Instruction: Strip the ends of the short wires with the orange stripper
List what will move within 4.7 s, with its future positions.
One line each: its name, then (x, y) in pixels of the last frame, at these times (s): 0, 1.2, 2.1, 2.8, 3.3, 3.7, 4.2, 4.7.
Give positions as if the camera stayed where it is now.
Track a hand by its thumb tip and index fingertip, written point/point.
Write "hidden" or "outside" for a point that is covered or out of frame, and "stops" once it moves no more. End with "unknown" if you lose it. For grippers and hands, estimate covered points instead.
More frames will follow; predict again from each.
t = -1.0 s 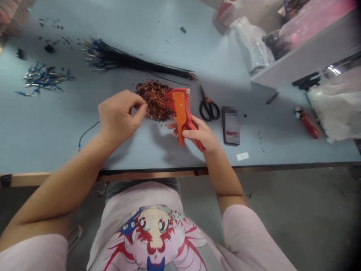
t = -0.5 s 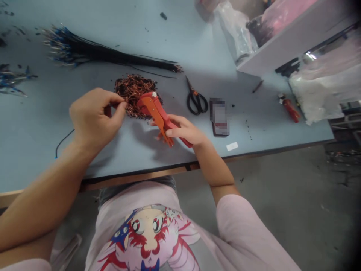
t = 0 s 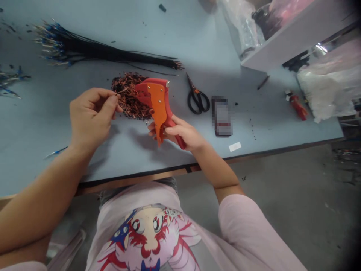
orange and red wire stripper: (160, 108) (158, 116) (159, 115) (160, 114) (159, 114) (164, 114) (159, 122) (158, 123)
short black wire with blue terminal: (68, 148) (80, 135) (81, 134) (83, 132) (83, 134) (93, 133) (102, 136) (103, 137)
left hand: (117, 99)/(120, 98) (127, 107)/(129, 109) (127, 108)/(127, 111) (127, 109)/(130, 108) (129, 110)/(130, 110) (141, 121)/(142, 120) (146, 127)/(152, 126) (145, 129)/(153, 128)
right hand: (165, 131)/(154, 116) (163, 136)/(152, 127) (164, 139)/(150, 126) (164, 139)/(151, 126) (164, 140)/(152, 127) (166, 136)/(154, 125) (167, 144)/(150, 138) (166, 141)/(154, 140)

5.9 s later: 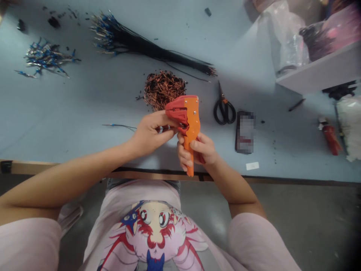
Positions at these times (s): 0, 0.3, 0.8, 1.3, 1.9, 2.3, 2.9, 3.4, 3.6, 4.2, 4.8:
orange and red wire stripper: (191, 126) (192, 122) (199, 115) (179, 128) (197, 115) (204, 111) (187, 120) stops
short black wire with blue terminal: (135, 128) (133, 128) (110, 114) (100, 113) (101, 115) (106, 118) (110, 108) (116, 110) (116, 110) (117, 112) (117, 114)
left hand: (171, 128)/(182, 130) (175, 126)/(180, 127) (155, 103)/(158, 103) (148, 114)/(150, 116) (154, 111)/(153, 113) (151, 111)/(151, 111) (155, 104)/(158, 108) (162, 109)/(163, 114) (161, 108)/(162, 112) (161, 111)/(164, 115) (160, 113)/(160, 117)
right hand: (191, 143)/(182, 142) (190, 134)/(185, 140) (200, 129)/(191, 125) (183, 141)/(171, 136) (194, 129)/(188, 123) (197, 124)/(193, 119) (184, 139)/(180, 129) (184, 144)/(180, 131) (185, 146)/(180, 132) (184, 143)/(180, 135) (186, 142)/(183, 140)

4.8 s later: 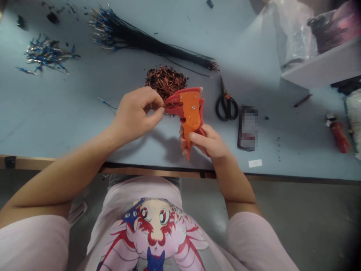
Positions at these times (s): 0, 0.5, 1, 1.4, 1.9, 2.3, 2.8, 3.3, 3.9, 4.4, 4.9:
orange and red wire stripper: (191, 115) (203, 109) (204, 106) (226, 98) (209, 102) (195, 112) (192, 116) stops
short black wire with blue terminal: (117, 109) (115, 103) (131, 119) (93, 101) (109, 109) (111, 114) (115, 115) (116, 115) (118, 113) (116, 108) (118, 107)
left hand: (161, 108)/(160, 112) (161, 104)/(162, 110) (178, 130)/(173, 133) (151, 88)/(146, 94) (159, 100)/(160, 104) (161, 100)/(161, 105) (163, 102)/(163, 108) (163, 104)/(165, 109) (161, 110)/(162, 113) (160, 103)/(161, 108) (160, 104)/(160, 109)
right hand: (187, 137)/(184, 137) (190, 135)/(187, 123) (180, 132)/(188, 123) (195, 121)/(203, 112) (193, 128)/(195, 112) (188, 135)/(183, 122) (188, 141)/(179, 130) (187, 137)/(182, 132) (184, 136)/(194, 141) (191, 141)/(182, 132) (188, 140)/(181, 134)

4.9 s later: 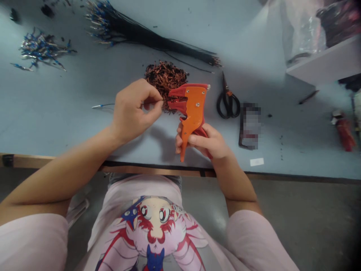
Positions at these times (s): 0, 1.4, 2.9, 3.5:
orange and red wire stripper: (194, 114) (190, 113) (165, 139) (165, 139)
right hand: (187, 138)/(180, 132) (196, 133)/(178, 125) (220, 113)/(212, 117) (200, 114)/(191, 109)

